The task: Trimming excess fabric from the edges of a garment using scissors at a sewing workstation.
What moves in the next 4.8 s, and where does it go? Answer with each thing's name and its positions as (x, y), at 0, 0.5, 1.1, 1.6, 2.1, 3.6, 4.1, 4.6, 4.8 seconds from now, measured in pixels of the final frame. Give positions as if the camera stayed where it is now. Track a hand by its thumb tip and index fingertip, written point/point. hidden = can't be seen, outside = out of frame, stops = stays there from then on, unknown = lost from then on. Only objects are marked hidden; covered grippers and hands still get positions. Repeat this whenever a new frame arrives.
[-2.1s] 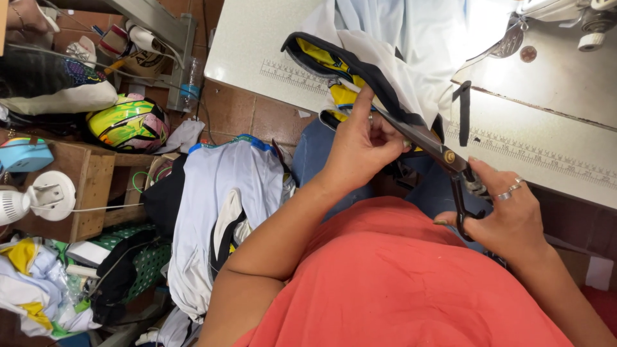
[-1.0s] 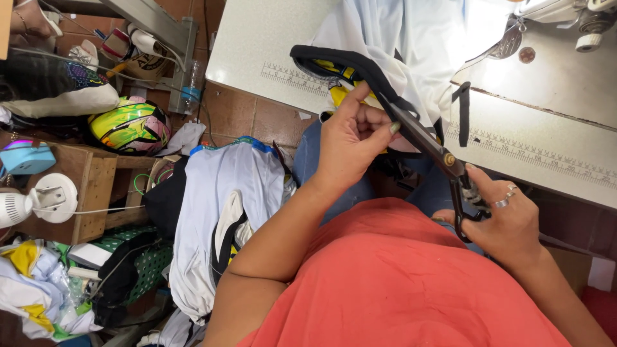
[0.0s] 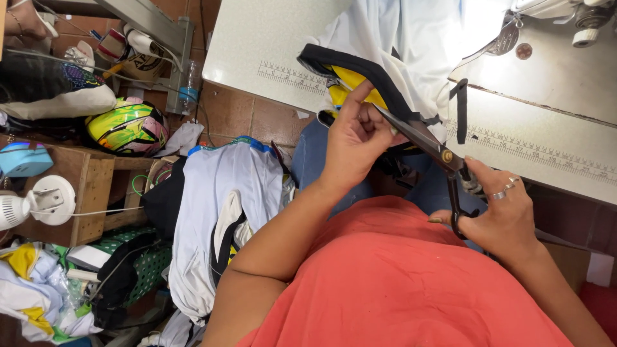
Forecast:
white and yellow jersey with black trim: (395, 56) (396, 54) (398, 56) (398, 59) (399, 58) (404, 63) (404, 63) (411, 67) (415, 73)
left hand: (392, 131)/(373, 82) (390, 128)/(370, 79) (396, 134)/(370, 82) (402, 140)/(368, 83) (398, 142)/(384, 95) (373, 106)/(371, 93) (379, 116)/(379, 107) (362, 105)/(382, 96) (370, 103)/(381, 99)
right hand: (431, 215)/(471, 163) (430, 212)/(471, 160) (431, 219)/(476, 163) (438, 220)/(477, 171) (438, 219)/(474, 170) (430, 211)/(473, 162) (425, 206)/(466, 155) (452, 228)/(471, 171) (450, 233)/(465, 173)

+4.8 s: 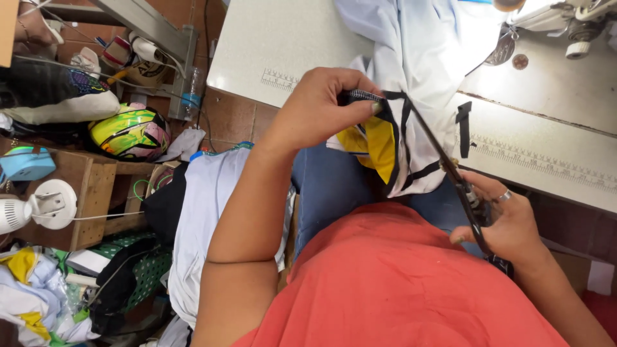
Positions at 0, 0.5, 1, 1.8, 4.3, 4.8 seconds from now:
large black tailor's scissors: (447, 165) (441, 157) (468, 153) (566, 157) (569, 86) (569, 86)
white and yellow jersey with black trim: (415, 77) (416, 74) (415, 76) (139, 154) hidden hidden
white and yellow jersey with blue hem: (202, 212) (202, 212) (202, 212) (202, 212) (202, 212) (201, 107)
left hand: (371, 106)/(381, 102) (382, 113)/(391, 112) (369, 93)/(369, 94) (119, 121)/(129, 127) unknown
right hand: (449, 234)/(464, 175) (444, 228)/(460, 160) (467, 226)/(484, 171) (551, 157)/(557, 164) outside (545, 134)/(566, 123)

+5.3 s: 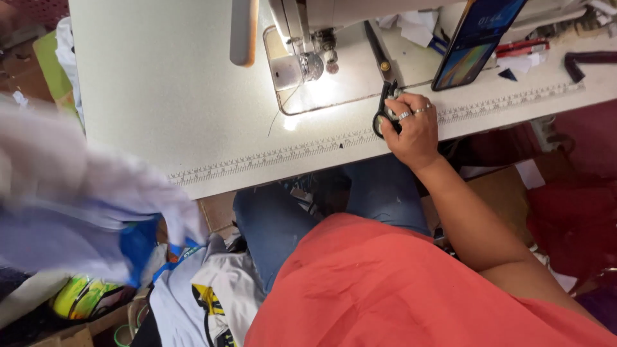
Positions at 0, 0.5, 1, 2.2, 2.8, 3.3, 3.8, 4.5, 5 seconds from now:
large black tailor's scissors: (386, 69) (386, 69) (386, 69) (389, 87) (389, 87) (389, 89) (389, 87) (404, 101) (403, 113)
white and yellow jersey with blue hem: (82, 202) (152, 125) (142, 104) (132, 68) (152, 58) (131, 82) (209, 116) (173, 128) (187, 119)
left hand: (38, 234)/(25, 219) (190, 156)/(177, 148) (161, 114)/(153, 128) (124, 31)/(114, 35) (171, 111)/(152, 112) (197, 90)/(213, 81) (238, 168)/(207, 130) (227, 218)/(216, 189) (130, 103)/(178, 115)
right hand: (382, 117)/(386, 103) (384, 120)/(385, 107) (389, 128)/(389, 106) (409, 146)/(398, 114) (409, 146)/(400, 115) (407, 149)/(400, 116) (406, 144)/(400, 102) (418, 161)/(412, 114) (402, 166)/(415, 125)

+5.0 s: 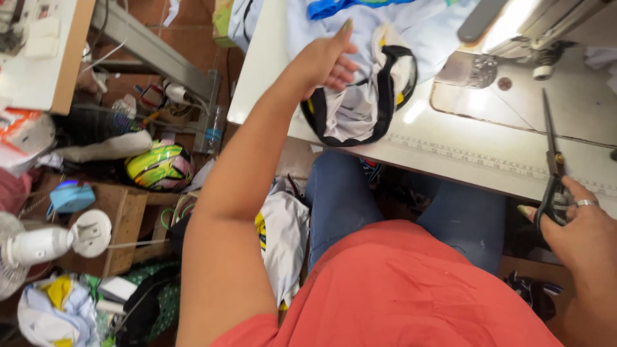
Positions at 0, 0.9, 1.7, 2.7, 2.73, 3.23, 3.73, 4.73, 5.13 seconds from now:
large black tailor's scissors: (556, 159) (461, 167) (406, 163) (394, 142) (394, 144) (478, 166) (479, 167) (422, 145) (411, 124)
white and yellow jersey with blue hem: (371, 63) (375, 42) (371, 55) (365, 52) (365, 52) (357, 57) (358, 59) (361, 66) (368, 67)
left hand: (348, 25)/(356, 56) (393, 58)/(399, 45) (334, 54)/(336, 56) (341, 95)/(348, 90) (337, 94)/(344, 87) (379, 87)/(395, 71) unknown
right hand: (530, 210)/(569, 178) (467, 229)/(474, 186) (446, 231)/(407, 177) (439, 217)/(395, 160) (438, 214)/(398, 162) (495, 242)/(486, 190) (503, 225)/(495, 189) (429, 230)/(432, 156) (410, 206)/(424, 139)

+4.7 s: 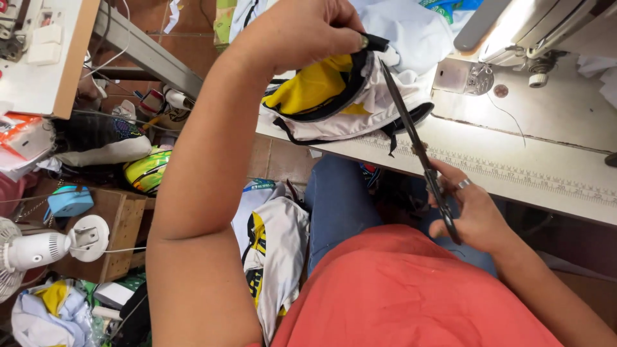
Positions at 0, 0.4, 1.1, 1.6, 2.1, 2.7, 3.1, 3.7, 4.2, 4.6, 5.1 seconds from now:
large black tailor's scissors: (420, 149) (410, 129) (413, 132) (400, 151) (388, 169) (401, 184) (394, 183) (399, 182) (401, 185) (388, 176) (385, 172)
white and yellow jersey with blue hem: (362, 72) (368, 74) (353, 97) (349, 88) (341, 102) (330, 106) (329, 105) (329, 107) (333, 106) stops
left hand: (353, 43)/(355, 48) (368, 66)/(359, 76) (272, 114)/(271, 121) (221, 94)/(214, 82) (336, 163)/(335, 165) (319, 162)/(314, 154) (324, 165)/(321, 164) (334, 167)/(317, 145) (321, 156)/(312, 139) (327, 162)/(318, 142) (328, 164)/(303, 137)
right hand: (427, 232)/(430, 160) (409, 209)/(422, 143) (433, 195)/(433, 151) (416, 194)/(412, 164) (407, 224)/(403, 182) (418, 242)/(422, 183) (408, 234)/(416, 180) (414, 232)/(420, 181) (417, 234)/(421, 187) (398, 229)/(409, 177) (398, 223)/(406, 176)

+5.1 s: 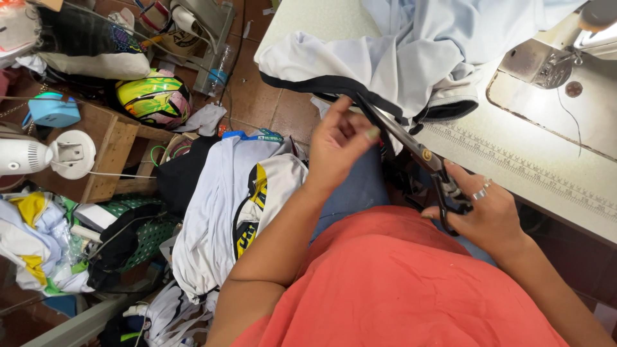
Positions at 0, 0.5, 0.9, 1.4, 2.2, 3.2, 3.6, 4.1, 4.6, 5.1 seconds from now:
large black tailor's scissors: (426, 155) (425, 153) (422, 155) (431, 151) (426, 153) (429, 148) (446, 155) (472, 179) (494, 188) (495, 177)
white and yellow jersey with blue hem: (400, 63) (411, 65) (411, 63) (413, 61) (413, 61) (417, 63) (422, 64) (452, 42) (457, 48) (459, 48)
left hand: (371, 133)/(348, 95) (364, 123)/(362, 109) (369, 128)/(352, 88) (362, 121)/(355, 83) (372, 127)/(350, 91) (373, 145)/(355, 82) (323, 72)/(336, 66) (453, 53)/(442, 61) (468, 118)/(469, 99) (463, 122)/(472, 97)
right hand: (424, 212)/(450, 165) (419, 212)/(450, 159) (419, 218)/(449, 160) (435, 219)/(465, 156) (421, 214)/(459, 159) (441, 218)/(457, 162) (446, 221)/(473, 169) (458, 238)/(493, 194) (464, 238)/(518, 202) (463, 228)/(524, 191)

